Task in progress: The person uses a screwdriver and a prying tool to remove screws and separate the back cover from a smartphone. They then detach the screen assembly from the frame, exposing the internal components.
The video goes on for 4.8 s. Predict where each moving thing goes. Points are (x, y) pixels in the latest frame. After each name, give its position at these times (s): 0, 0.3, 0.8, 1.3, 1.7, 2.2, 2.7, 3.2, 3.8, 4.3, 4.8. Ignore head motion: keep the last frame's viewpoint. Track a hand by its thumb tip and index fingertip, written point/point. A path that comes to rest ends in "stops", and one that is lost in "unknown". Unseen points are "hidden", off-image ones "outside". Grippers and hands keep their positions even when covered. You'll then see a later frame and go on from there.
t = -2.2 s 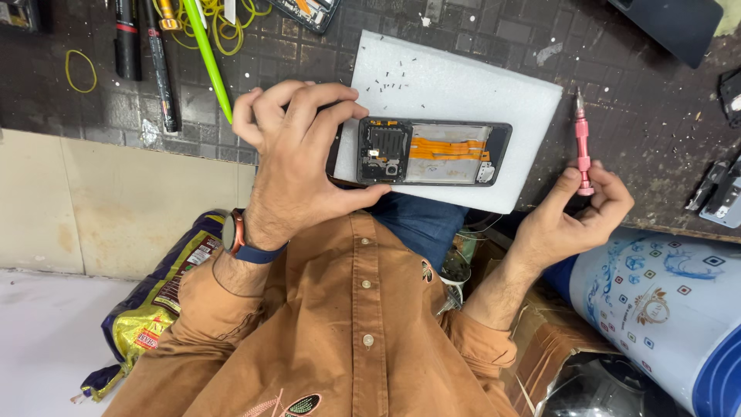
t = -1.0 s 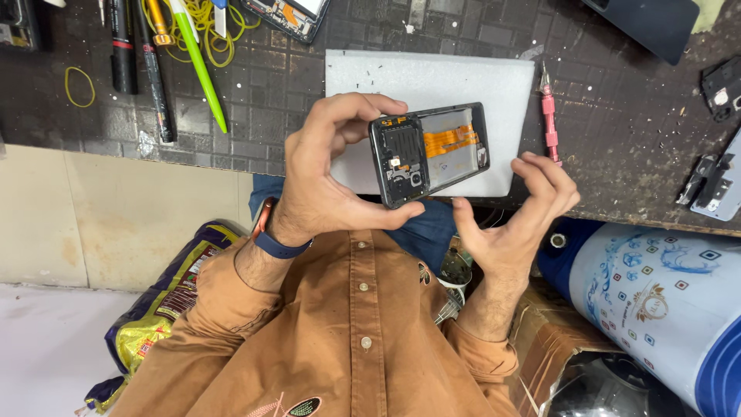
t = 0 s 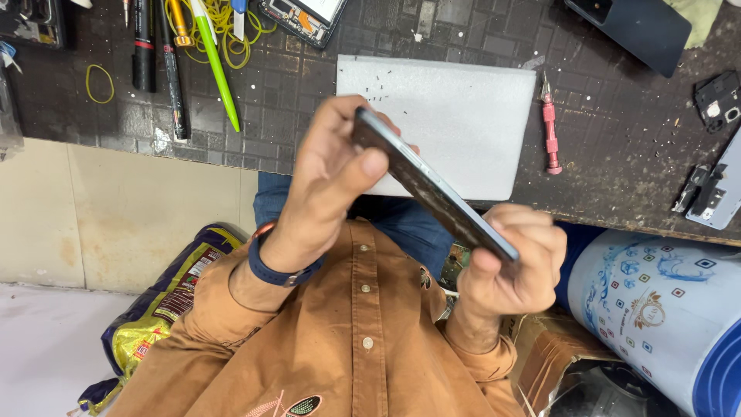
opened smartphone with cracked screen: (435, 185) (442, 196) (438, 189) (414, 176) (413, 170) (406, 169) (406, 176) (406, 180) (405, 186) (397, 190) (394, 205)
left hand: (378, 156)/(378, 117) (396, 124)/(413, 121) (390, 112)/(411, 122) (385, 107)/(388, 91) (384, 105)/(385, 84) (384, 111)/(378, 79) (388, 120)/(381, 89) (398, 128)/(388, 93) (412, 141)/(391, 107) (409, 151)/(382, 105) (421, 169)/(400, 94)
right hand: (475, 255)/(496, 225) (449, 295)/(493, 232) (455, 285)/(490, 231) (443, 263)/(474, 235) (436, 260)/(472, 230) (431, 257)/(456, 233) (432, 259)/(458, 255) (435, 258)/(459, 266) (439, 261)/(456, 275) (432, 268)/(447, 281) (414, 294)/(425, 262)

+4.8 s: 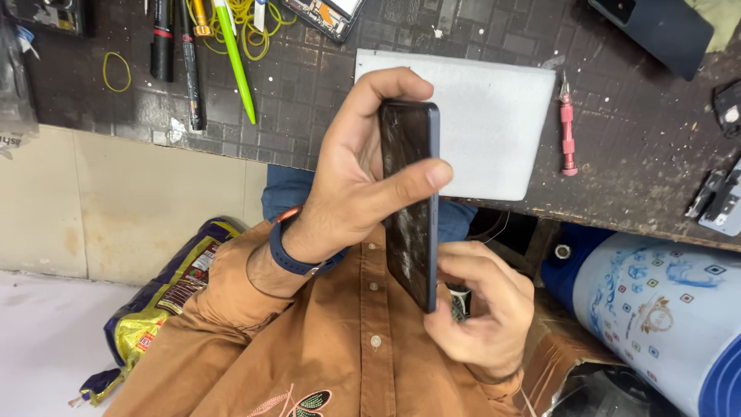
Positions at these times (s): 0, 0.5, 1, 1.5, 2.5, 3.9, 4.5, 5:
opened smartphone with cracked screen: (411, 203) (498, 259) (501, 249) (478, 242) (429, 126) (435, 118) (438, 121) (390, 126)
left hand: (443, 166)/(423, 91) (478, 264)/(434, 129) (446, 231)/(481, 225) (450, 233)/(467, 200) (435, 102)/(458, 79) (452, 93)/(463, 93) (468, 103)/(454, 100) (422, 121)/(380, 98)
right hand: (426, 293)/(438, 261) (457, 268)/(480, 248) (503, 290)/(562, 242) (544, 304)/(570, 258) (425, 244)/(509, 180) (473, 200)/(489, 188) (475, 205)/(492, 198) (468, 196)/(478, 192)

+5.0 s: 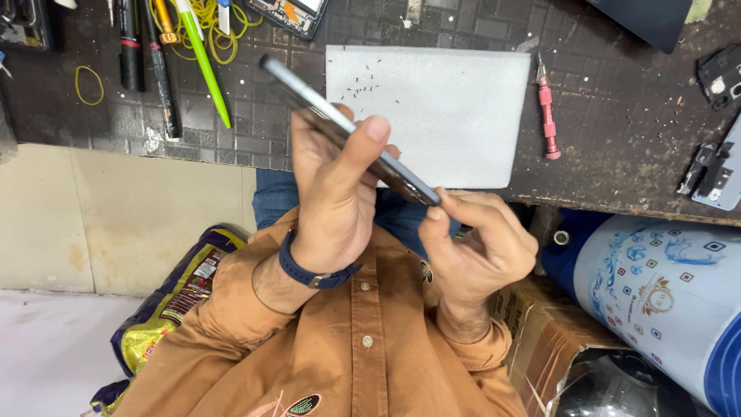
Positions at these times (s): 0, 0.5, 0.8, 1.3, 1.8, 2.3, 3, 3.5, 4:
opened smartphone with cracked screen: (351, 133) (330, 183) (307, 198) (226, 239) (218, 220) (271, 182) (376, 185) (373, 177) (375, 174)
blue utility knife: (223, 2) (223, 2) (223, 2) outside outside outside (576, 286) (494, 334) (492, 330)
left hand: (379, 127)/(339, 106) (345, 173)/(313, 143) (328, 209)/(299, 153) (241, 279)/(223, 194) (204, 245)/(218, 183) (167, 194)/(268, 148) (304, 126)/(375, 158) (317, 121)/(383, 161) (330, 120)/(386, 158)
right hand: (436, 198)/(446, 193) (423, 203)/(424, 199) (425, 225)/(409, 209) unknown

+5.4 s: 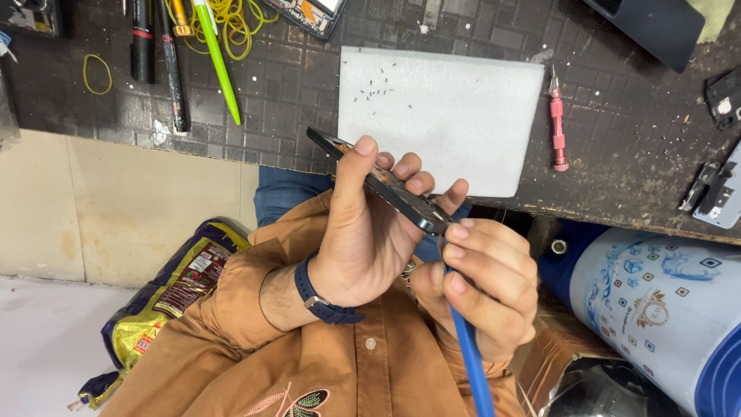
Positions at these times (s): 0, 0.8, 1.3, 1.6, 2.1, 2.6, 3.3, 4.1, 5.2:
opened smartphone with cracked screen: (384, 184) (384, 172) (391, 166) (371, 159) (413, 239) (431, 192) (427, 181) (442, 195) (436, 193)
blue utility knife: (467, 339) (538, 326) (501, 343) (460, 328) (445, 363) (476, 315) (495, 306) (644, 299) (587, 317)
left hand: (365, 139)/(384, 171) (359, 129)/(391, 147) (378, 136)/(420, 119) (364, 134)/(416, 129) (418, 191)/(449, 202) (402, 139)/(467, 169) (473, 187)/(434, 123) (463, 191)/(439, 126) (446, 189)/(445, 132)
right hand: (424, 260)/(457, 276) (463, 292)/(498, 277) (478, 277)/(508, 277) (433, 270)/(459, 283) (443, 333)/(471, 344) (497, 218)/(519, 205) (486, 197)/(525, 182) (542, 249)/(574, 246) (513, 236)/(562, 246)

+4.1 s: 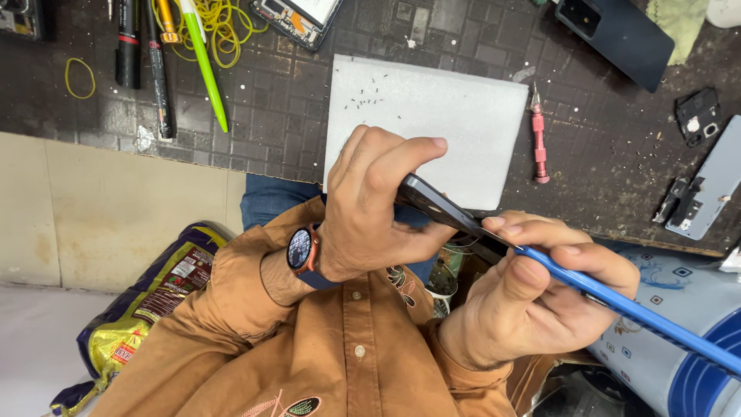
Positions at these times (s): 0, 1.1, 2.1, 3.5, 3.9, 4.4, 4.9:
opened smartphone with cracked screen: (434, 205) (429, 203) (400, 176) (351, 158) (350, 153) (353, 152) (345, 138)
blue utility knife: (625, 307) (574, 324) (666, 176) (617, 142) stops
left hand: (454, 201)/(432, 140) (437, 199)/(438, 146) (422, 187)/(422, 111) (379, 163)/(459, 116) (381, 166)/(457, 112) (382, 166)/(461, 108) (379, 154)/(450, 92)
right hand: (530, 258)/(559, 255) (503, 245)/(549, 254) (606, 175)/(619, 165) (434, 190)/(436, 185) (429, 185)/(429, 188) (435, 187)/(423, 176) (432, 167)/(429, 164)

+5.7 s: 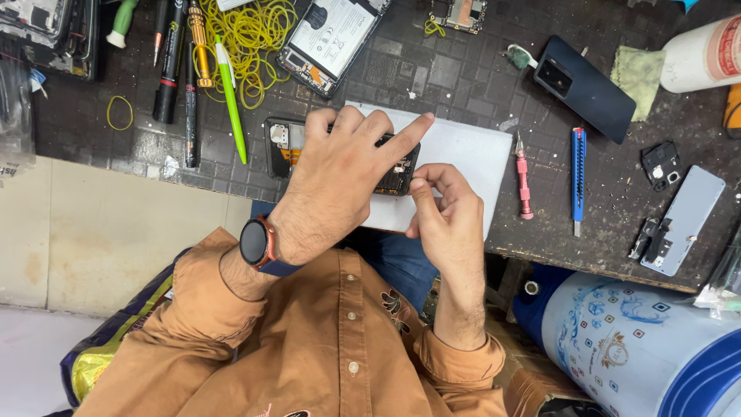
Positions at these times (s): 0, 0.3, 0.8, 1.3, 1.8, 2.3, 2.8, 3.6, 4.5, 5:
opened smartphone with cracked screen: (342, 155) (343, 150) (341, 144) (306, 135) (319, 155) (361, 208) (412, 214) (426, 169) (407, 167) (406, 156)
small black SIM tray: hidden (413, 177) (416, 178) (407, 162) (388, 137) (385, 145) (385, 145) hidden hidden hidden
left hand: (361, 168)/(429, 111) (360, 164)/(430, 112) (354, 156)/(424, 107) (333, 166)/(388, 75) (361, 169)/(380, 101) (371, 242)/(422, 140) (399, 231)/(373, 148) (397, 170)/(388, 120) (402, 163)/(391, 127) (433, 136)/(414, 110)
right hand: (415, 180)/(413, 179) (415, 176)/(414, 177) (430, 173)/(425, 174) (422, 163)/(422, 164) (399, 153)/(401, 140) (398, 234)/(409, 238) (439, 229)/(469, 226) (473, 235)/(483, 211) (450, 236)/(456, 233) (442, 243)/(451, 234)

